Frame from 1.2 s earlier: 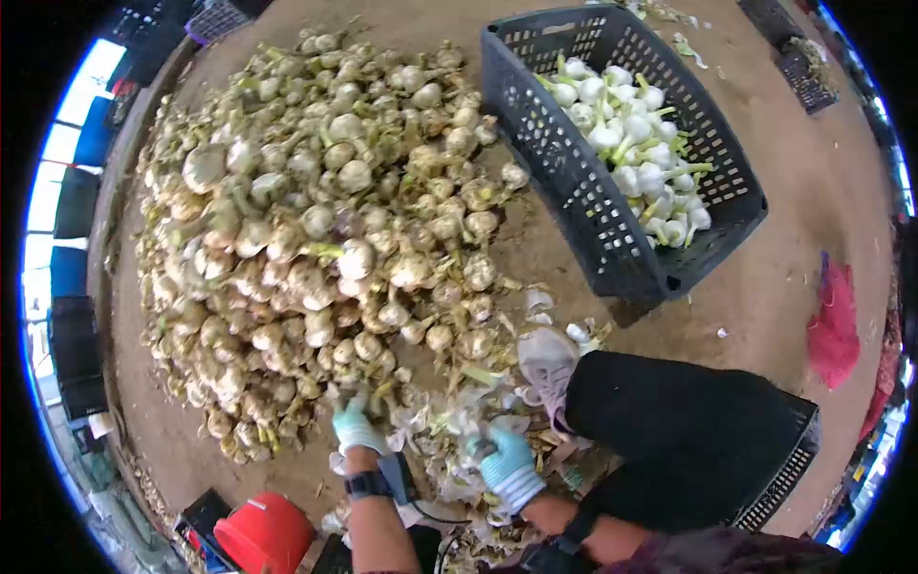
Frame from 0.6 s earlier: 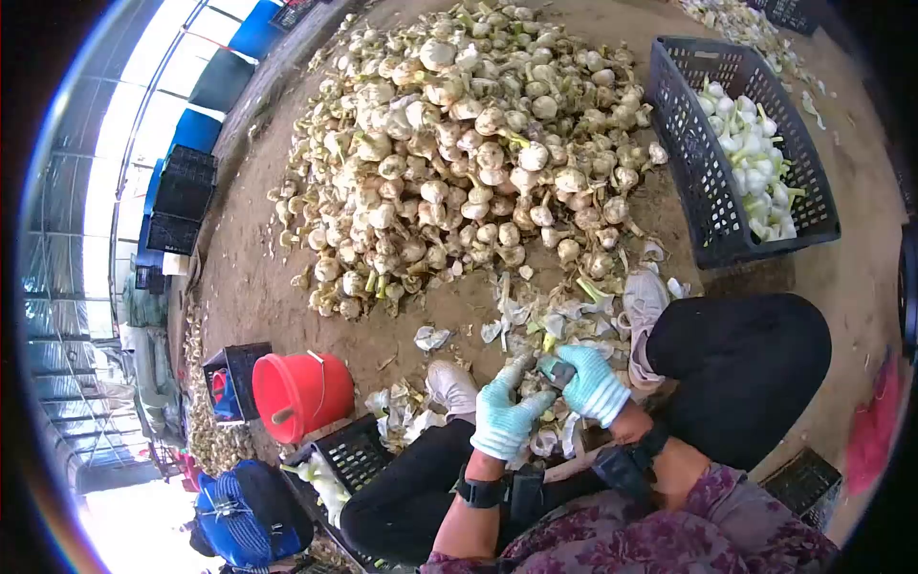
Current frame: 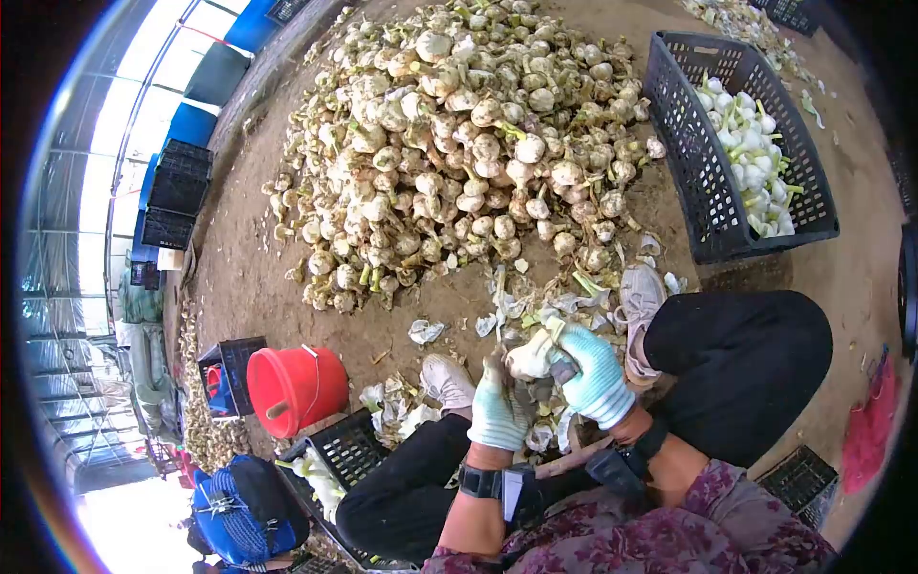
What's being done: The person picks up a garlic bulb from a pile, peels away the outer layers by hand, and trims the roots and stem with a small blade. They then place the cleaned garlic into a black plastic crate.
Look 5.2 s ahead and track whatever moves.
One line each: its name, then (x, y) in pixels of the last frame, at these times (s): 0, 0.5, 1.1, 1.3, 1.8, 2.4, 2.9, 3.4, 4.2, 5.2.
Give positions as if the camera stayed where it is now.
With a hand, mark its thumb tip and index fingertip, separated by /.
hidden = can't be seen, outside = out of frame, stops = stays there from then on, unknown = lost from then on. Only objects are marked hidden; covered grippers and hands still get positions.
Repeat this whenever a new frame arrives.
garlic bulb: (525, 362) (519, 358) (507, 388) (501, 371) (522, 338) hidden hidden hidden hidden hidden
garlic bulb with green stem: hidden hidden hidden hidden hidden hidden (535, 357) (527, 389) (504, 381) (506, 375)
small trimming blade: (564, 370) (577, 365) (558, 360) (562, 369) (558, 349) (614, 284) (554, 349) (555, 377) (544, 384) (551, 386)
left hand: (501, 359)/(515, 339) (490, 350)/(510, 341) (457, 375)/(486, 354) (448, 357)/(480, 333) (484, 307)/(510, 302) (510, 241)/(503, 243) (547, 372)/(525, 319) (536, 405)/(526, 364) (509, 387)/(505, 360) (509, 386)/(501, 349)
right hand: (557, 363)/(553, 342) (553, 360)/(548, 352) (558, 355)/(569, 348) (551, 357)/(553, 314) (555, 346)/(559, 307) (594, 276)/(594, 267) (545, 341)/(548, 343) (557, 379)/(550, 369) (534, 384)/(543, 376) (532, 382)/(540, 371)

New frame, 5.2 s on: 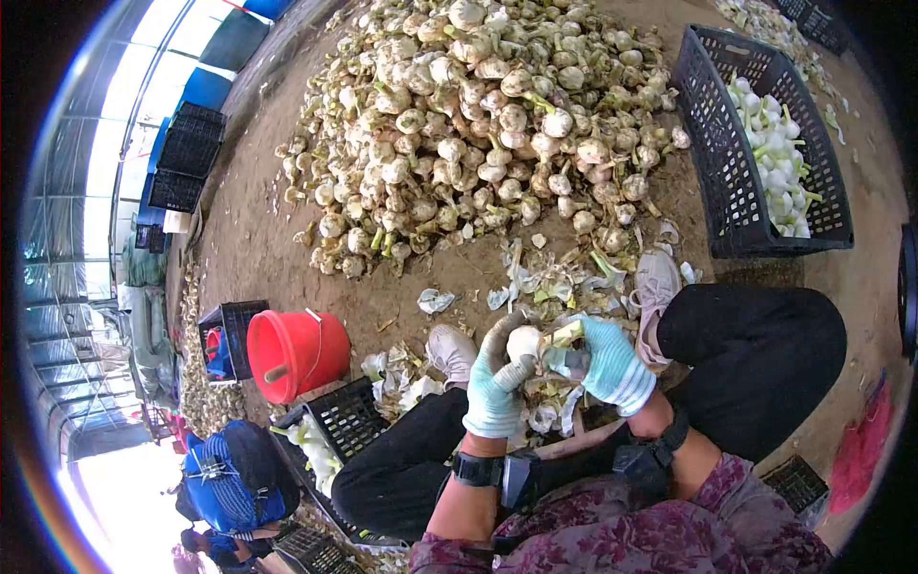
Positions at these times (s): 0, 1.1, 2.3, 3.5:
garlic bulb with green stem: (525, 344) (518, 367) (538, 340) hidden
small trimming blade: (571, 360) (570, 342) (577, 352) (605, 310)
left hand: (529, 356)/(521, 318) (488, 346)/(497, 337) (523, 326)/(536, 318) (588, 226)/(568, 216)
right hand: (552, 355)/(560, 344) (574, 335)/(579, 316) (555, 348)/(558, 351) (601, 306)/(596, 300)

